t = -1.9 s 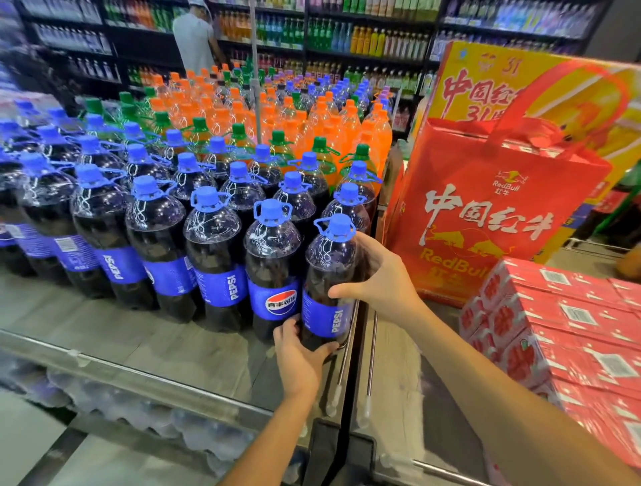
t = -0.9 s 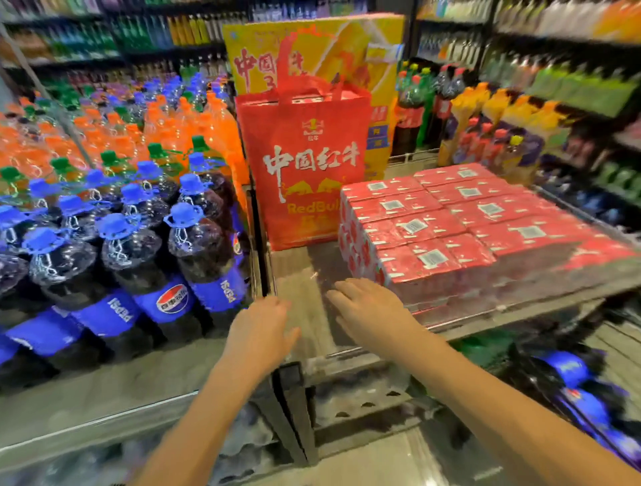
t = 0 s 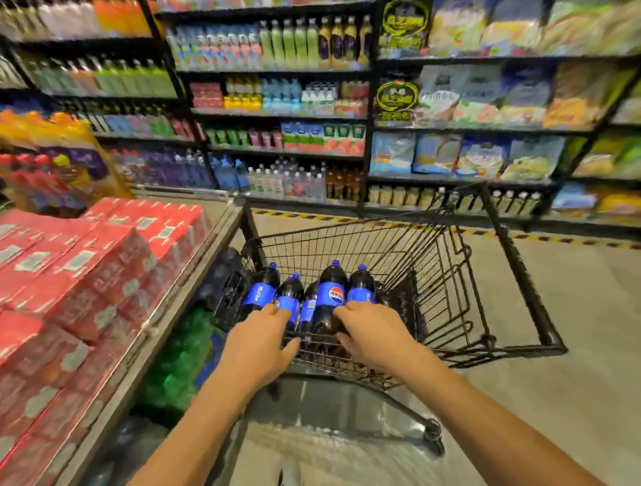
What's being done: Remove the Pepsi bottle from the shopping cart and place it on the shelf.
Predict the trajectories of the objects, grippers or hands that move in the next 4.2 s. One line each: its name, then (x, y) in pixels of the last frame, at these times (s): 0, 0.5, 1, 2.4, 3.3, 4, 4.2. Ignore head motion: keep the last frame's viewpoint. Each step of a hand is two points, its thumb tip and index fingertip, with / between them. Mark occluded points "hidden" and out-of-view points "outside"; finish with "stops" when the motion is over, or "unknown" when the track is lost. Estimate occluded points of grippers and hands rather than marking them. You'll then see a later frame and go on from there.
large Pepsi bottle: (330, 298) (330, 298) (330, 298) (326, 286) (240, 245) (152, 275) (123, 322)
left hand: (299, 339)/(289, 316) (285, 290)/(283, 280) (304, 289)/(300, 283) (331, 309)/(319, 302) (264, 294)/(247, 283) (213, 320)/(176, 316) (201, 360)/(151, 376)
right hand: (338, 330)/(342, 315) (318, 290)/(325, 276) (324, 270)/(335, 264) (315, 266)/(334, 269) (235, 223)/(241, 210) (121, 242)/(121, 226) (67, 298)/(68, 278)

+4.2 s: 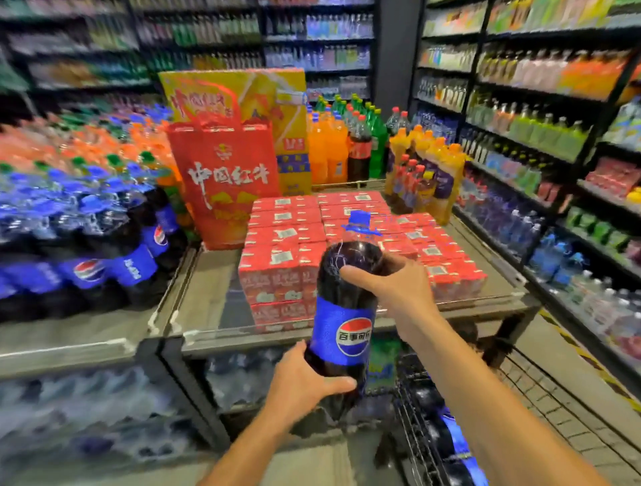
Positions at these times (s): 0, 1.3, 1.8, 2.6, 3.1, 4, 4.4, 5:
large Pepsi bottle: (346, 313) outside outside outside outside outside outside outside
left hand: (352, 389)/(326, 354) outside outside outside outside outside outside outside
right hand: (339, 274)/(352, 262) outside outside outside outside outside outside outside

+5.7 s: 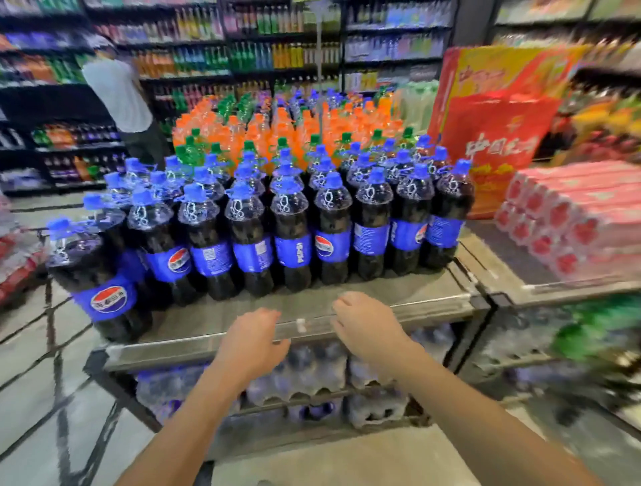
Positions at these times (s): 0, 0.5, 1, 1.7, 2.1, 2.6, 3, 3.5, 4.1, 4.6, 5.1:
left hand: (293, 338)/(282, 313) (550, 379)/(535, 355) outside outside outside outside outside outside outside outside outside
right hand: (344, 326)/(348, 322) (617, 393)/(612, 385) outside outside outside outside outside outside outside outside outside

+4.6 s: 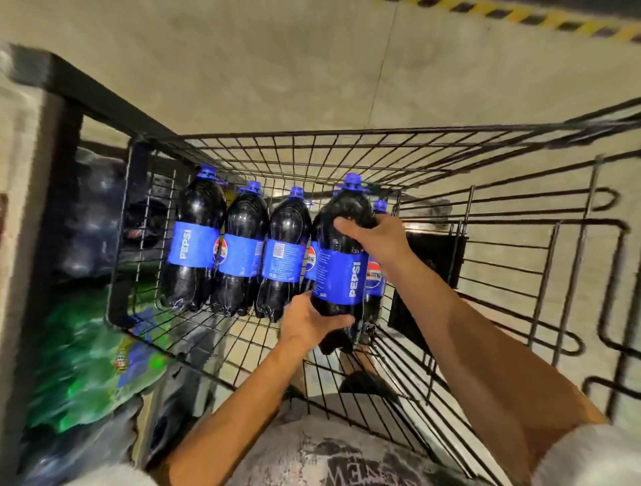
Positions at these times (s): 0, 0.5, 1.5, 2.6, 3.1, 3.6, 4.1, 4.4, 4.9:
large Pepsi bottle: (342, 264) (168, 332) hidden hidden outside outside outside outside outside
left hand: (351, 321)/(334, 301) (248, 396)/(220, 351) outside outside outside outside outside outside outside
right hand: (333, 222)/(347, 228) (101, 306)/(138, 270) unknown

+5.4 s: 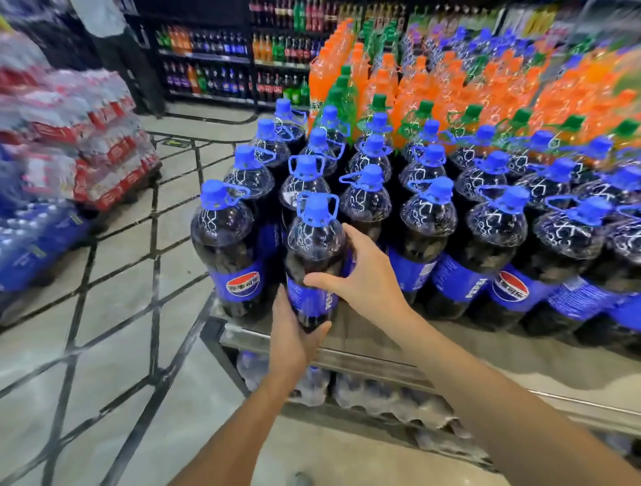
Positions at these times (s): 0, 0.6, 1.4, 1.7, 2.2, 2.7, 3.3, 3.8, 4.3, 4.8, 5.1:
left hand: (330, 325)/(296, 283) (434, 400)/(409, 363) outside outside outside outside outside outside outside outside outside
right hand: (304, 277)/(343, 223) (505, 380)/(512, 356) outside outside outside unknown

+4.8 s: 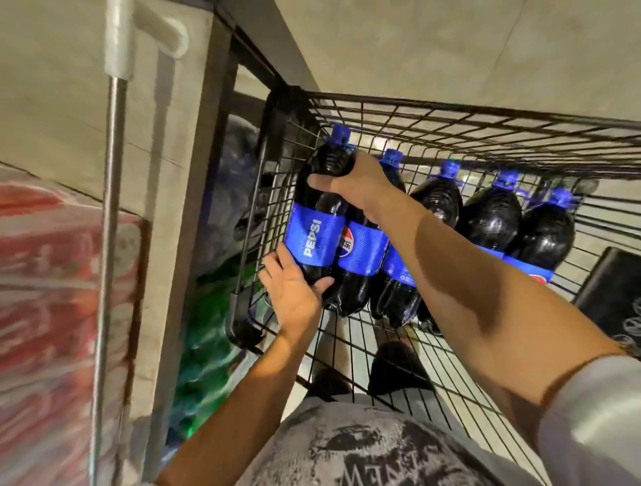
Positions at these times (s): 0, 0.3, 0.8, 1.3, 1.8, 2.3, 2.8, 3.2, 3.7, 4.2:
large Pepsi bottle: (319, 215) (320, 218) (323, 228) (284, 247) hidden hidden outside outside outside outside
left hand: (331, 281)/(281, 246) (329, 285)/(287, 251) (342, 306)/(286, 271) (313, 396)/(211, 322) outside unknown
right hand: (304, 183)/(329, 164) (305, 187)/(332, 167) (299, 207)/(331, 172) (92, 422)/(215, 243) unknown

